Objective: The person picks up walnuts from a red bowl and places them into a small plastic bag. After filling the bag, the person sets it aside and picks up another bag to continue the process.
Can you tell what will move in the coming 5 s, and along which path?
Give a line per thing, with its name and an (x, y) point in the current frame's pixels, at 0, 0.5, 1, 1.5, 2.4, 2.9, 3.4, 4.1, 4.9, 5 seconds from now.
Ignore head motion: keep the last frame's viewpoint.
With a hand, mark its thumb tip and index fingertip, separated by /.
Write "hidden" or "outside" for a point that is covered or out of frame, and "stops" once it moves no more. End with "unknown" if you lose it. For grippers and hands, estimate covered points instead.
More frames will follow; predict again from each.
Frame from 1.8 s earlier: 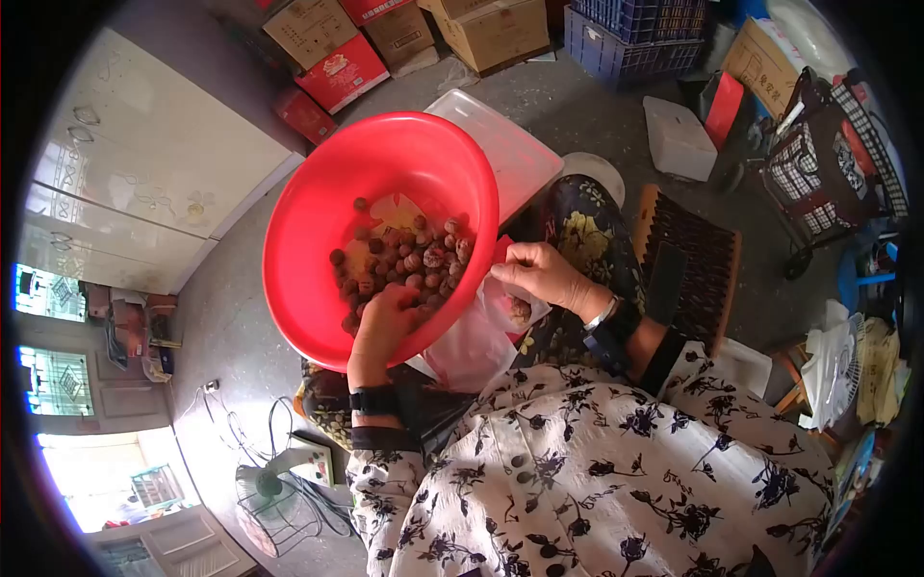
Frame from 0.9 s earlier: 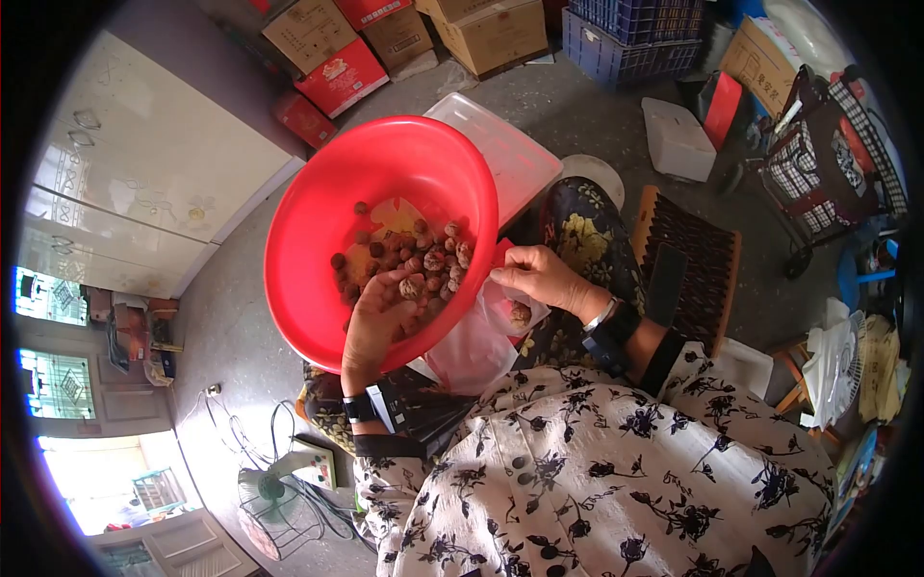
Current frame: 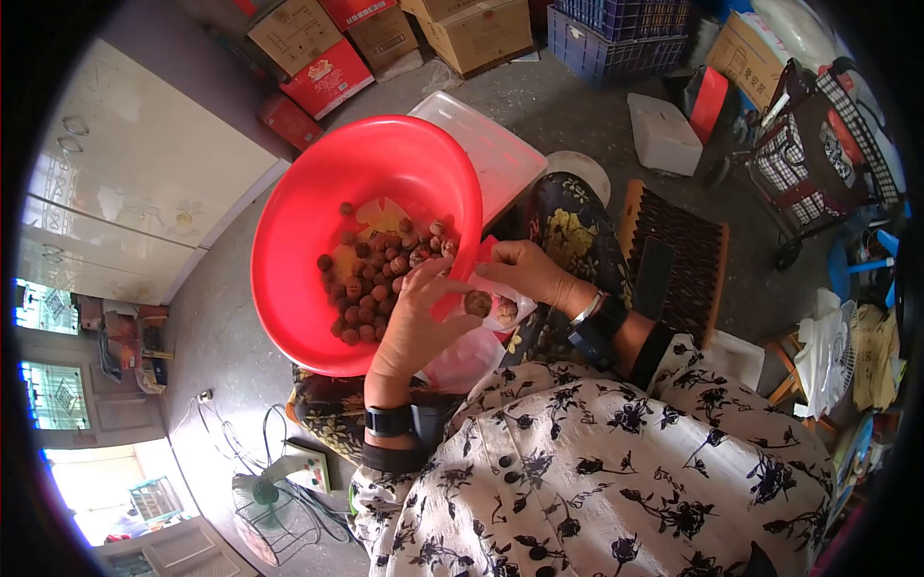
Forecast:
walnut: hidden hidden hidden hidden (369, 307) (417, 310) hidden hidden hidden hidden
left hand: (469, 325)/(469, 288) (460, 300)/(456, 274) (356, 328)/(349, 317) (370, 338)/(357, 327) (361, 322)/(367, 294) (411, 323)/(414, 298) (462, 298)/(455, 282) (429, 300)/(421, 270) (464, 305)/(456, 276) (439, 299)/(431, 274)

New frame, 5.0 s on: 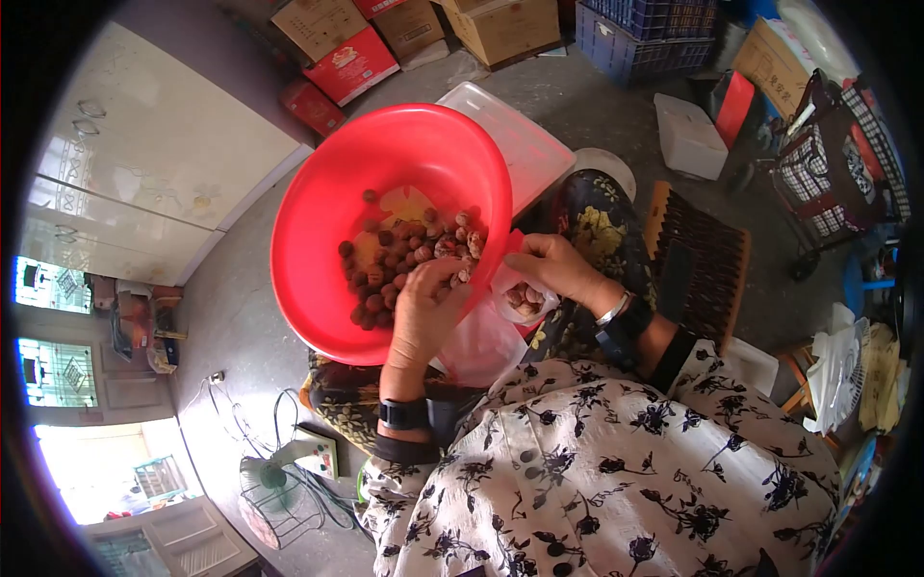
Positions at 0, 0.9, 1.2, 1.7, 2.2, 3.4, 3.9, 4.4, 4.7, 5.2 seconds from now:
walnut: hidden hidden hidden hidden (384, 263) (499, 291) hidden hidden hidden hidden
walnut: hidden hidden hidden hidden hidden hidden (437, 280) (425, 281) (433, 278) (495, 291)
left hand: (467, 291)/(460, 265) (404, 312)/(393, 286) (404, 313)/(391, 289) (415, 308)/(404, 294) (392, 276)/(407, 252) (491, 310)/(495, 271) (452, 287)/(440, 252) (434, 292)/(429, 254) (440, 293)/(434, 257) (494, 308)/(489, 278)

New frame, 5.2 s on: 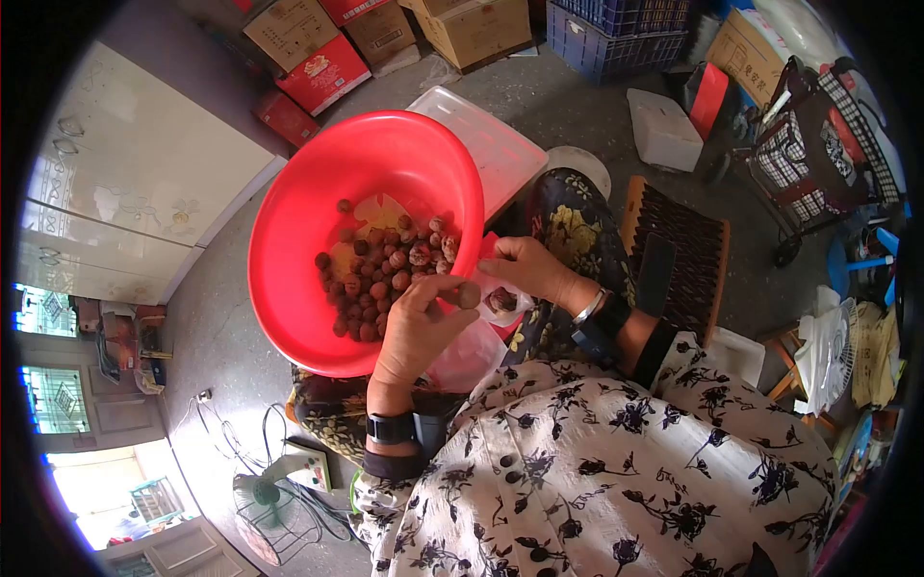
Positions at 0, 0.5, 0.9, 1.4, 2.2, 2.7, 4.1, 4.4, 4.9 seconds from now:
walnut: hidden (412, 308) (401, 287) (414, 285) hidden hidden hidden hidden hidden
walnut: hidden hidden hidden hidden hidden hidden (355, 280) (381, 282) (429, 291)
walnut: hidden hidden hidden hidden hidden hidden (363, 309) (371, 306) (403, 302)
left hand: (468, 313)/(461, 283) (394, 269)/(422, 278) (400, 295)/(401, 261) (418, 294)/(411, 269) (411, 298)/(406, 275) (399, 330)/(390, 310) (338, 279)/(364, 271) (359, 282)/(387, 268) (426, 290)/(424, 277)

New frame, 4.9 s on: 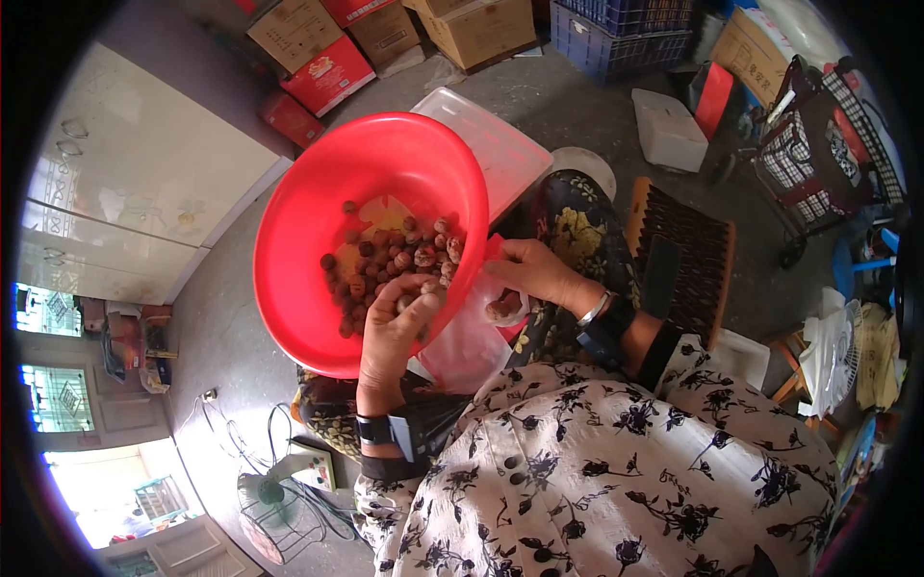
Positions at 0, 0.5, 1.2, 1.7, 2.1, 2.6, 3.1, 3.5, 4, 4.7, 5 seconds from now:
walnut: (407, 304) hidden hidden hidden hidden hidden (440, 350) (445, 352) (449, 333) (455, 305) (476, 294)
left hand: (430, 293)/(428, 279) (485, 321)/(479, 305) (476, 319)/(475, 324) (470, 309)/(473, 318) (468, 309)/(476, 321) (469, 315)/(473, 326) (414, 312)/(450, 290) (444, 313)/(458, 303) (447, 287)/(463, 278) (459, 320)/(457, 290) (488, 313)/(472, 273)
right hand: (486, 267)/(503, 278) (488, 267)/(491, 274) (495, 260)/(508, 269) (498, 274)/(515, 280) (505, 275)/(517, 283) (502, 272)/(516, 281) (496, 271)/(511, 279) stops

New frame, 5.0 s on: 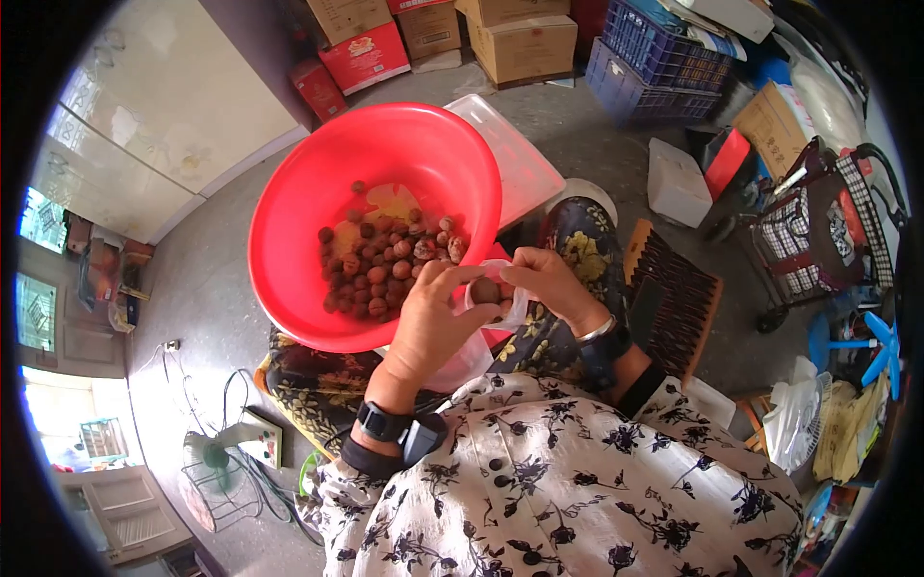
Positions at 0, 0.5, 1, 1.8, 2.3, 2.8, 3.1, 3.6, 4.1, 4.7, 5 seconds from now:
walnut: hidden hidden hidden hidden hidden hidden hidden (394, 262) (438, 277) (456, 282) (442, 287)
walnut: hidden hidden hidden hidden hidden hidden hidden hidden (404, 288) (425, 286) (416, 294)
left hand: (492, 312)/(485, 270) (384, 270)/(385, 253) (395, 310)/(394, 278) (403, 312)/(396, 310) (400, 312)/(388, 307) (403, 309)/(390, 304) (405, 313)/(395, 306) (396, 276)/(402, 252) (438, 297)/(443, 261) (454, 293)/(459, 262) (431, 302)/(442, 266)

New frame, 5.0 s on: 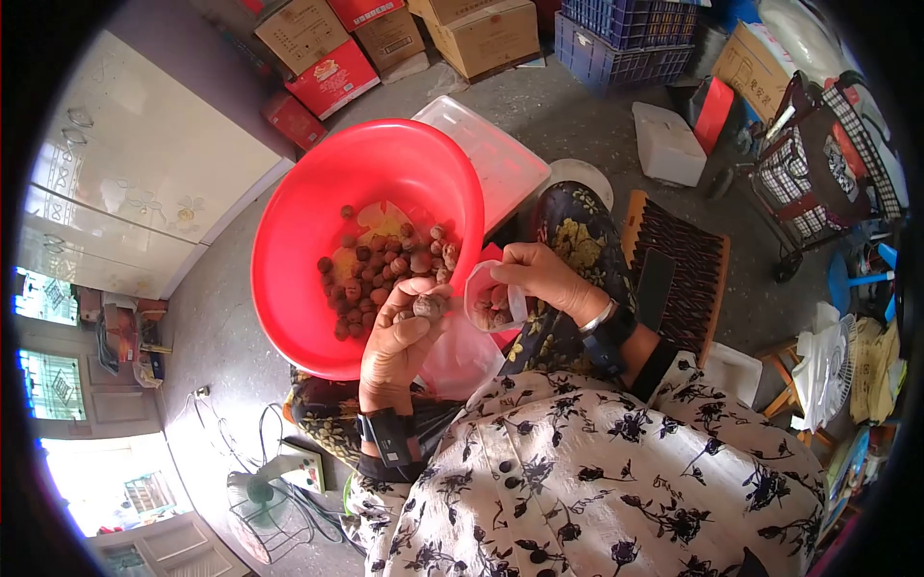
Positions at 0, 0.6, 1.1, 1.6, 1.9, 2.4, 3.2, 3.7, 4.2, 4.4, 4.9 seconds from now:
walnut: (429, 306) (452, 306) hidden hidden hidden hidden hidden hidden hidden hidden hidden
walnut: (404, 317) (424, 307) (439, 300) (432, 303) (432, 307) (476, 297) hidden hidden hidden hidden hidden
handful of walnuts: hidden hidden hidden hidden hidden hidden hidden hidden hidden (397, 264) (347, 270)
left hand: (420, 322)/(426, 284) (447, 314)/(450, 293) (470, 307)/(461, 282) (431, 325)/(434, 274) (424, 323)/(434, 282) (480, 310)/(468, 282) (412, 291)/(421, 261) (417, 289)/(422, 259) (417, 297)/(420, 265) (413, 278)/(410, 259) (322, 260)/(345, 248)

